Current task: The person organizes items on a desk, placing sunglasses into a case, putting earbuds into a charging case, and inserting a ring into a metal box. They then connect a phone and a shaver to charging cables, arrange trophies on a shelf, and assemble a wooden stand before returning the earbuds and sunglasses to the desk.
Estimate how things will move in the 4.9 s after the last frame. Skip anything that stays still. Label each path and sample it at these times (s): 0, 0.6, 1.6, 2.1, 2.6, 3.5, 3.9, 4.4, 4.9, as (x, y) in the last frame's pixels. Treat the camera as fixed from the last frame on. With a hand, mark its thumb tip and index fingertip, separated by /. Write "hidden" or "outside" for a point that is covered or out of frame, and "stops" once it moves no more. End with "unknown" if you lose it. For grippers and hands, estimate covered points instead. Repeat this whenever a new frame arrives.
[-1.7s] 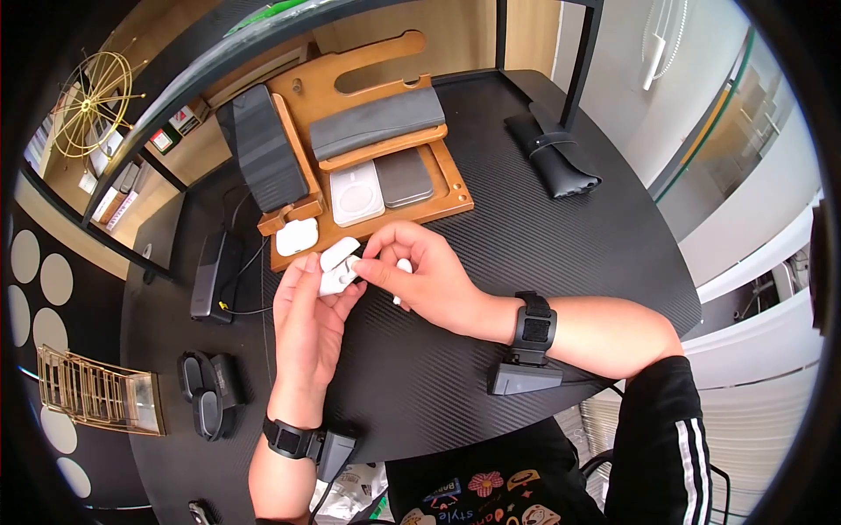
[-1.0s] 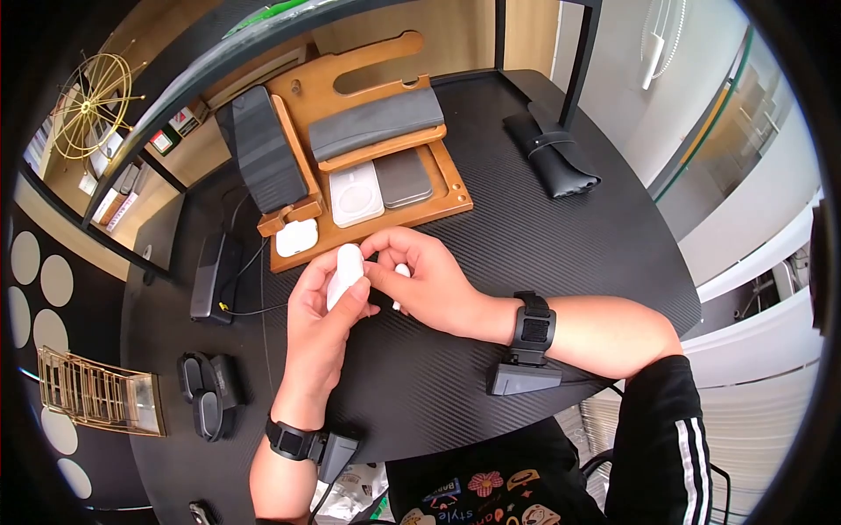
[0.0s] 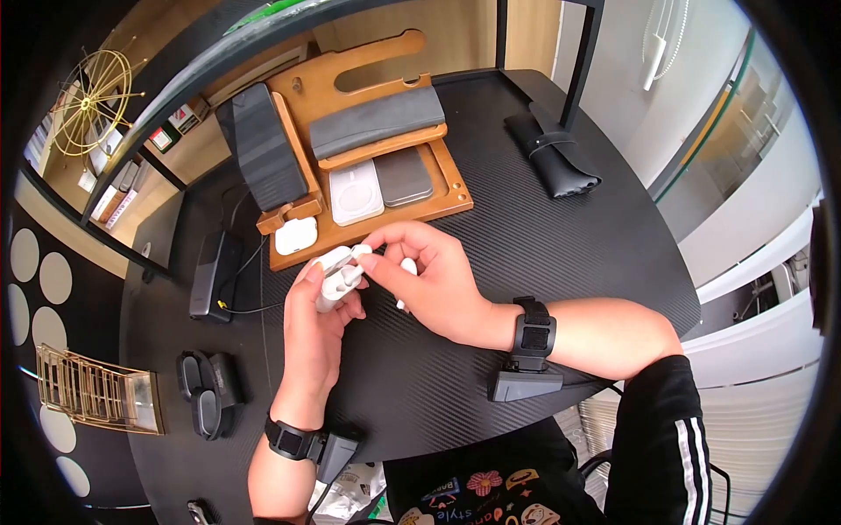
white wireless earbud: (359, 253) (354, 263) (339, 282) (339, 283) (339, 280) hidden hidden hidden hidden
white wireless earbud: (407, 270) (403, 277) (401, 286) (402, 284) (382, 280) (376, 268) (380, 258) (377, 263) (377, 268)
left hand: (313, 266)/(350, 257) (315, 265)/(350, 263) (312, 260)/(353, 267) (317, 265)/(356, 261) (316, 256)/(360, 260) (320, 260)/(356, 274) (335, 270)/(362, 268) (332, 281)/(356, 260) (332, 266)/(356, 272)
right hand: (366, 262)/(363, 247) (364, 275)/(356, 255) (359, 292)/(346, 263) (361, 285)/(346, 269) (380, 252)/(371, 218) (359, 281)/(360, 258) (367, 266)/(367, 247) (361, 271)/(363, 259) (359, 277)/(365, 269)

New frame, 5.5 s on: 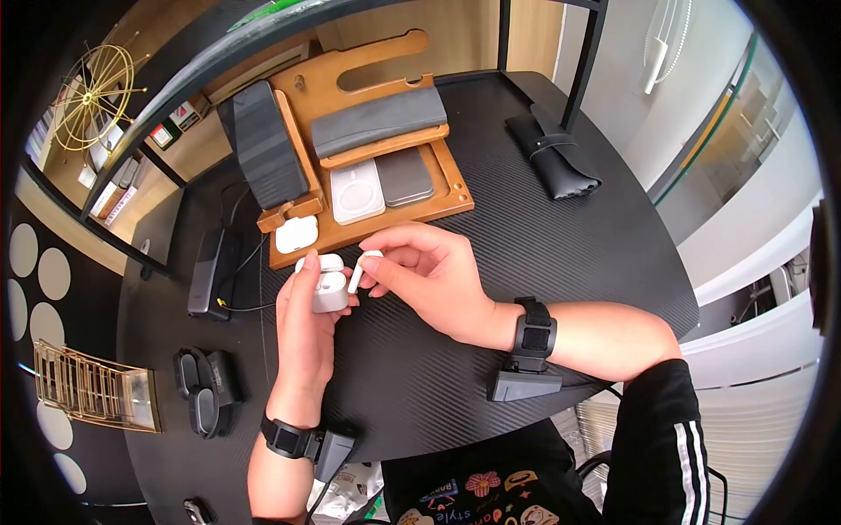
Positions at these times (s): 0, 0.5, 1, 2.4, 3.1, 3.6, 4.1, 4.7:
white earbud charging case: (327, 285) (339, 291) (342, 293) (343, 285) (343, 266) (348, 262) (343, 261) (332, 255)
white wireless earbud: (363, 266) (354, 274) (349, 280) hidden hidden hidden hidden hidden
left hand: (300, 252)/(337, 265) (320, 258)/(351, 273) (324, 255)/(358, 275) (311, 260)/(344, 252) (313, 259)/(338, 256) (339, 267)/(350, 255) (330, 261)/(347, 261) (319, 252)/(333, 255)
right hand: (369, 266)/(363, 247) (363, 276)/(355, 257) (363, 285)/(352, 267) (352, 305)/(351, 277) (351, 279)/(349, 264) (356, 266)/(353, 265) (409, 181)/(405, 188) (380, 205)/(392, 164)

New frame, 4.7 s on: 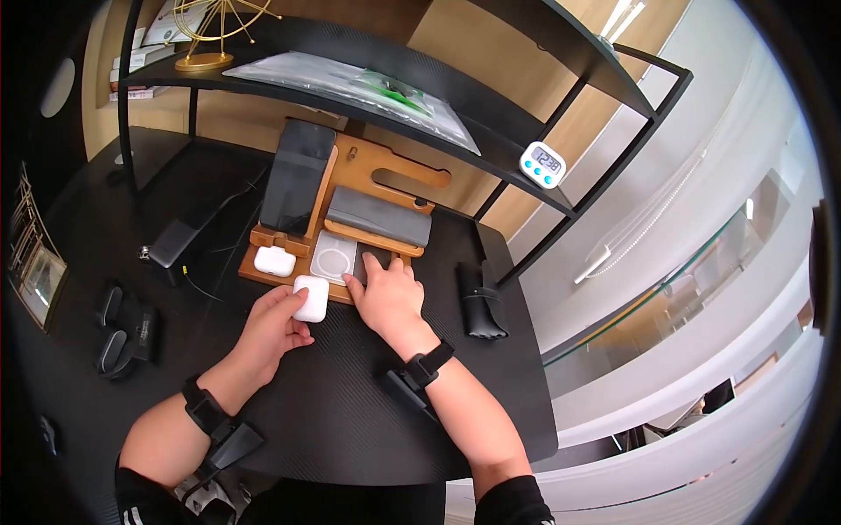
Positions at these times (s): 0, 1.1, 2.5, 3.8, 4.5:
gray power bank: (373, 259) (429, 280) stops
white magnetic power bank: (334, 259) (334, 259) (340, 254) (469, 281) (459, 290)
left hand: (303, 290)/(309, 298) (301, 287)/(306, 295) (286, 282)/(298, 292) stops
right hand: (352, 279)/(374, 255) (426, 297)/(440, 280) (324, 280)/(351, 259) (458, 307)/(473, 283) (490, 311)/(510, 297)

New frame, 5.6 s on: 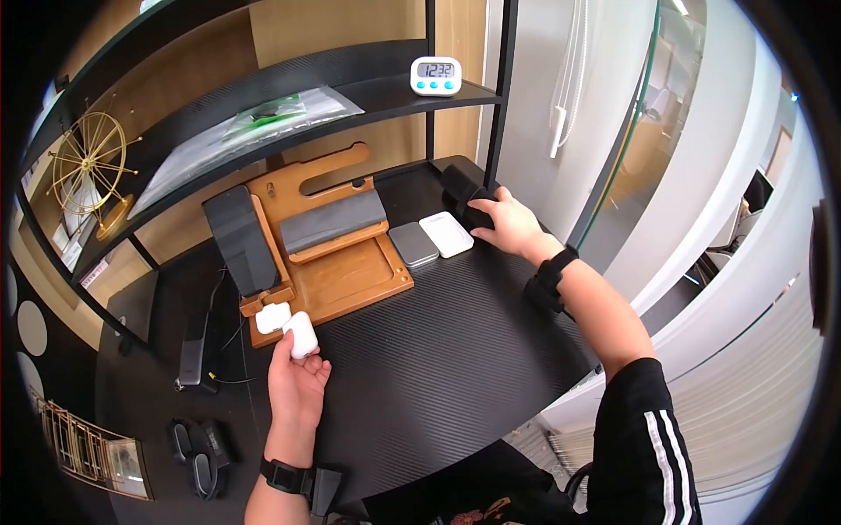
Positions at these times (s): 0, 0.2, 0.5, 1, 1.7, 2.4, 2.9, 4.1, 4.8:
white earbud charging case: (301, 335) (301, 335) (301, 334) (318, 333) (327, 284) (312, 291) hidden hidden (307, 290)
wide white earbud charging case: (272, 318) (272, 318) (272, 318) (272, 318) (272, 318) (272, 318) (266, 321) (282, 323) (347, 281)
left hand: (285, 332)/(301, 333) (285, 331)/(302, 332) (285, 332)/(302, 333) (303, 332)/(316, 330) (314, 340)/(321, 331) (312, 341)/(317, 335) (255, 342)/(255, 338) (233, 344)/(233, 339) (248, 342)/(250, 346)
right hand: (483, 230)/(476, 202) (477, 236)/(470, 208) (482, 236)/(477, 197) (355, 319)/(345, 283) (325, 295)/(326, 269) (313, 308)/(310, 276) (269, 334)/(269, 322) (281, 344)/(277, 318) (327, 283)/(350, 263)

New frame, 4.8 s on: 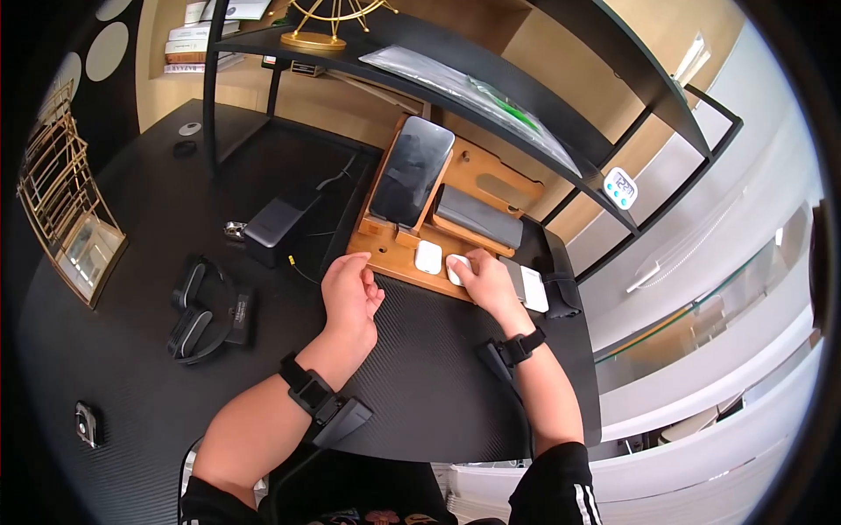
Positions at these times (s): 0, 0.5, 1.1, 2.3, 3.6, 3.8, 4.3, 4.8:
compact black electric shaver: (88, 424) (88, 424) (88, 424) (95, 394) (393, 299) (389, 315) (392, 308) (394, 302)
metallic shaver head cap: (235, 231) (235, 231) (235, 231) (235, 231) (235, 231) (235, 231) (275, 220) (360, 203)
left hand: (365, 254)/(364, 259) (374, 260)/(372, 264) (463, 320)/(467, 319) (114, 416)/(102, 387) (390, 284)/(394, 279) (400, 281)/(408, 283) (382, 281)/(403, 281) (395, 288)/(396, 274)
right hand: (451, 261)/(470, 259) (443, 278)/(452, 265) (465, 265)/(480, 277) (458, 269)/(470, 277) (426, 252)/(445, 262) (294, 262)/(294, 236) (232, 259)/(222, 241) (359, 229)/(360, 185)

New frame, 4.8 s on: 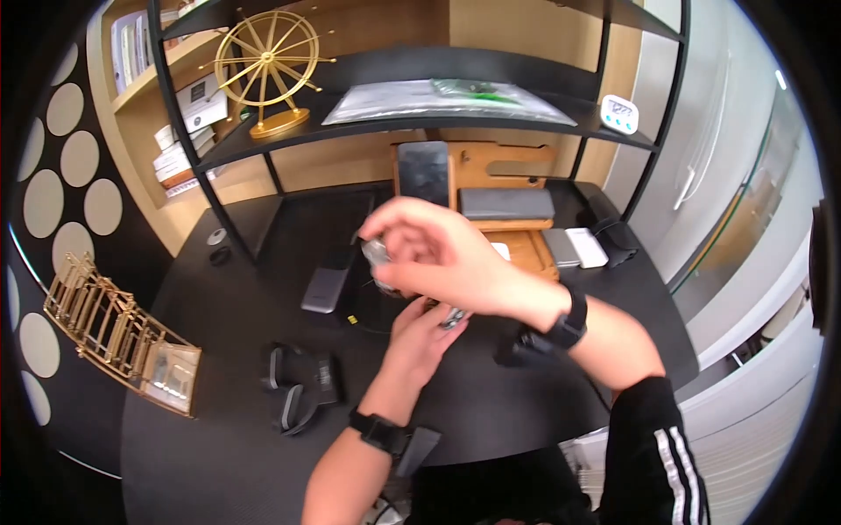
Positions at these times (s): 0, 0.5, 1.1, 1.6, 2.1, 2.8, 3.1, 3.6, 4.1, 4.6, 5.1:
compact black electric shaver: (453, 316) (467, 304) (483, 300) (482, 298) (492, 303) (501, 300) (500, 302) (501, 304) (500, 304) (489, 300) (487, 302)
metallic shaver head cap: (376, 255) (501, 295) (496, 299) (508, 285) (508, 284) (494, 295) (496, 296) (500, 301) (480, 308) (466, 300) (472, 301)
left hand: (449, 304)/(447, 291) (443, 303)/(448, 300) (438, 304)/(444, 296) (439, 302)/(441, 292) (452, 306)/(451, 293) (465, 312)/(459, 295) (465, 315)/(457, 296) (464, 317)/(457, 299) (461, 314)/(453, 292) (449, 306)/(448, 292) (449, 306)/(447, 295)
right hand: (384, 277)/(369, 241) (500, 284)/(489, 279) (494, 297)/(482, 281) (500, 292)/(517, 291) (501, 289)/(519, 294) (488, 309)/(492, 296) (488, 312)/(492, 297) (499, 292)/(492, 292) stops

